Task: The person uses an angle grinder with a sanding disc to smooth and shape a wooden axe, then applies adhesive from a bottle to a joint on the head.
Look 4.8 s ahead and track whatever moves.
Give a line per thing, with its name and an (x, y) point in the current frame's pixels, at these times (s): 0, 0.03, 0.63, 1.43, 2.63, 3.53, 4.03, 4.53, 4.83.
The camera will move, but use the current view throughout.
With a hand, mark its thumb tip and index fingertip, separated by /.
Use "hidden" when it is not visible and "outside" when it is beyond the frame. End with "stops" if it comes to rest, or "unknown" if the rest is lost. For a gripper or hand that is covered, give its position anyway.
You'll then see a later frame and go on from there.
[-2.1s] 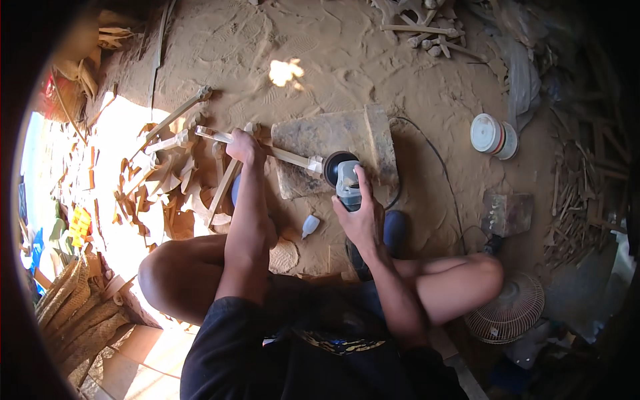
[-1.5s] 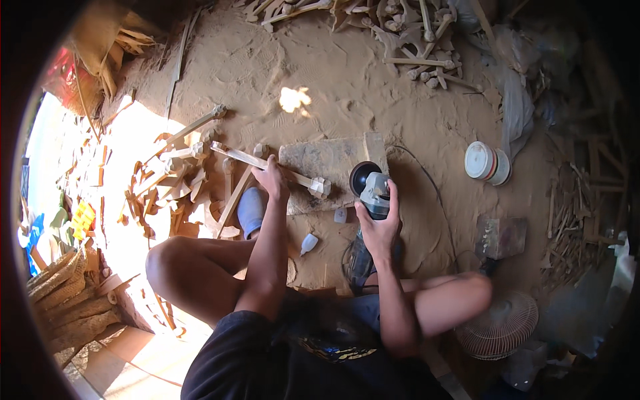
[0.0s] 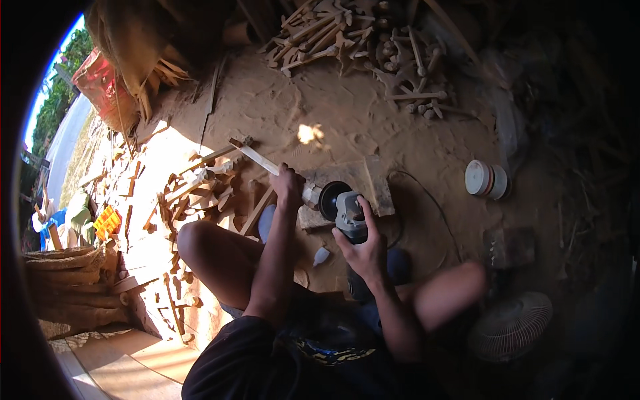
wooden axe: (275, 170) (273, 170) (273, 170) (266, 139) (284, 174) (287, 181) (277, 172) (272, 177) (275, 180)
angle grinder with sanding disc: (352, 228) (350, 228) (362, 223) (377, 226) (351, 233) (363, 230) (370, 229) (351, 234) (350, 232)
left hand: (286, 163)/(289, 169) (285, 163)/(288, 170) (279, 164)/(283, 172) (283, 157)/(276, 162) (299, 173)/(298, 172) (303, 176)/(305, 179) (290, 170)/(291, 170) (286, 172)/(289, 176) (290, 176)/(293, 179)
right hand: (338, 231)/(362, 196) (337, 231)/(361, 196) (346, 226)/(370, 195) (365, 219)/(393, 191) (334, 238)/(358, 204) unknown

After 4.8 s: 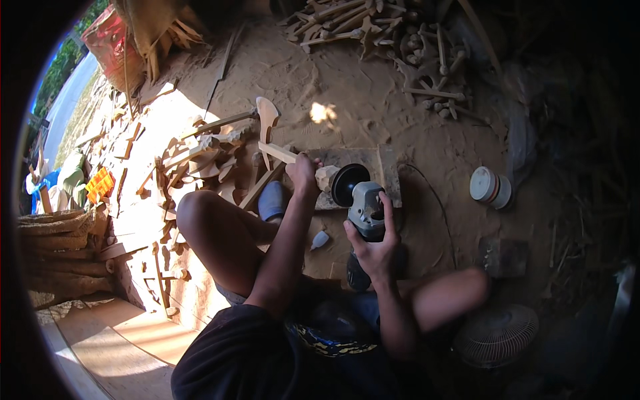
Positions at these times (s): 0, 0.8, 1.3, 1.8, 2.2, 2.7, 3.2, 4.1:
wooden axe: (286, 156) (290, 158) (287, 141) (282, 127) (271, 121) (218, 47) (217, 58) (211, 78)
angle grinder with sanding disc: (367, 222) (371, 223) (382, 221) (368, 226) (382, 218) (394, 205) (367, 204) (372, 187)
left hand: (303, 154)/(305, 157) (306, 154)/(307, 158) (296, 140)/(300, 144) (296, 131)/(294, 132) (289, 126)/(290, 131) (238, 48)/(235, 58) (240, 54)/(237, 63) (192, 59)/(208, 67)
right hand: (349, 224)/(380, 192) (354, 222)/(386, 193) (368, 221)/(403, 194) (355, 229)/(384, 195) (372, 221)/(407, 192) (406, 201)/(375, 194) (374, 191)/(345, 193) (358, 201)/(377, 188)

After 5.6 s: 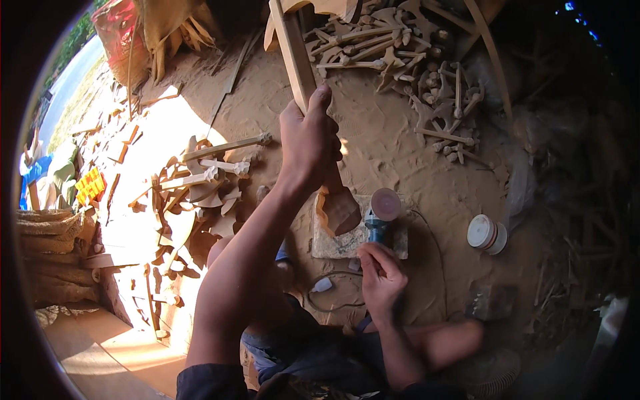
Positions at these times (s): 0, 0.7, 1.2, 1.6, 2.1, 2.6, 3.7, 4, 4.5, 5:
wooden axe: (305, 95) (321, 93) (300, 98) (299, 100) (281, 96) (317, 97) (358, 116) (357, 115) (354, 118) (345, 119)
small white glue bottle: (322, 285) (322, 285) (322, 285) (322, 285) (322, 285) (323, 293) (412, 226) (410, 226) (415, 236) (419, 241)
left hand: (324, 87)/(319, 112) (340, 89)/(340, 110) (312, 84)/(320, 105) (307, 75)/(317, 99) (283, 76)/(294, 96) (329, 80)/(333, 101) (379, 113)/(375, 138) (377, 111)/(374, 138) (372, 110)/(370, 136) (363, 109)/(363, 131)
right hand: (359, 253)/(361, 247) (356, 224)/(364, 185) (355, 191)/(371, 163) (365, 181)/(374, 154) (326, 287)/(324, 283) (324, 290)/(325, 286) (420, 236)/(414, 213) (419, 236)/(412, 213) (435, 243)/(419, 225) (430, 248)/(427, 228)

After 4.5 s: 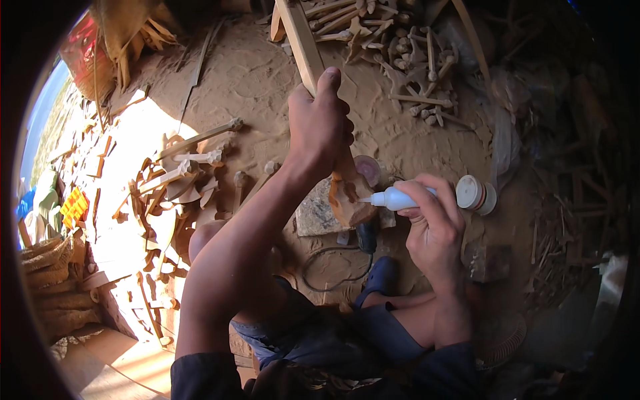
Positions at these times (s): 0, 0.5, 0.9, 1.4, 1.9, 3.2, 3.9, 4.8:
wooden axe: (315, 80) (307, 84) (303, 86) (298, 86) (299, 87) (297, 84) (293, 91) (274, 100)
small white glue bottle: (398, 198) (413, 201) (423, 209) (425, 216) (430, 213) (423, 197) (408, 213) (326, 251)
left hand: (334, 69)/(335, 96) (325, 70)/(327, 93) (321, 73)/(327, 92) (314, 78)/(317, 90) (311, 76)/(314, 91) (311, 73)/(316, 90) (302, 82)/(303, 93) (278, 89)/(280, 92)
right hand: (421, 205)/(401, 186) (416, 211)/(410, 188) (417, 219)/(409, 198) (419, 219)/(413, 200) (420, 218)/(418, 196) (419, 209)/(418, 187) (396, 218)/(399, 204) (316, 254)/(320, 245)

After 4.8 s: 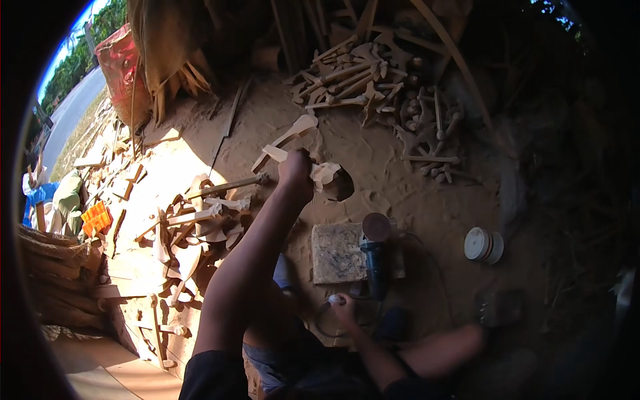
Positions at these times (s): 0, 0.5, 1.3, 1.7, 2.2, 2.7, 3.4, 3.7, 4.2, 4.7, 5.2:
wooden axe: (297, 162) (285, 151) (280, 128) (288, 132) (309, 137) (303, 225) (310, 229) (308, 229) (308, 227) (311, 226) (315, 226)
angle grinder with sanding disc: (375, 258) (375, 258) (376, 263) (373, 283) (464, 263) (423, 272) (382, 269) (381, 266) stops
left hand: (301, 153)/(303, 156) (304, 145)/(288, 154) (296, 125)/(303, 137) (284, 102)/(299, 129) (315, 114)/(319, 138) (306, 213)/(309, 223) (315, 219)/(318, 224) (311, 219)/(316, 224) (311, 217)/(315, 223) (316, 218)/(319, 223) (321, 218)/(324, 222)
right hand: (326, 303)/(331, 295) (332, 295)/(336, 288) (361, 278)/(386, 264) (370, 271)/(359, 274) (466, 252)/(460, 236) (394, 285)/(408, 279) (366, 294)/(393, 279) stops

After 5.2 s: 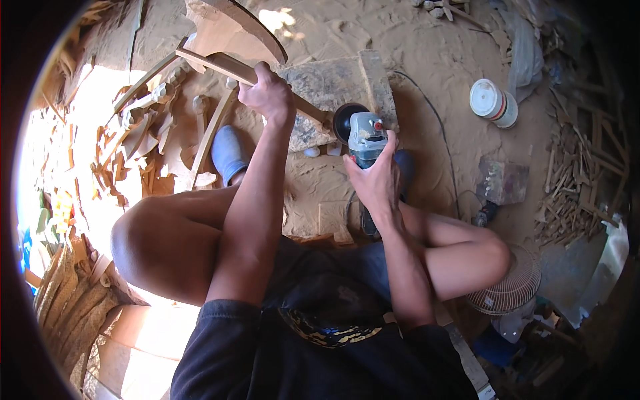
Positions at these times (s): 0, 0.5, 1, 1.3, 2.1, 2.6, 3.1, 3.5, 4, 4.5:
wooden axe: (252, 78) (253, 76) (268, 68) (280, 64) (281, 65) (283, 60) (290, 62) (290, 61) (291, 61) (279, 61)
angle grinder with sanding disc: (367, 153) (367, 152) (384, 154) (376, 157) (367, 164) (364, 166) (371, 160) stops
left hand: (258, 64)/(266, 67) (261, 62)/(266, 65) (282, 55)/(284, 62) (295, 55)/(300, 67) (295, 51)/(298, 62) (298, 50)/(299, 59) (305, 52)/(306, 62) (305, 51)/(308, 61) (307, 51)/(308, 61) (294, 50)/(297, 62)
right hand: (349, 159)/(391, 132) (350, 157)/(389, 133) (362, 150)/(406, 134) (354, 156)/(393, 141) (351, 168)/(392, 146) (348, 170)/(389, 146) (352, 162)/(395, 143) (352, 163)/(393, 140) stops

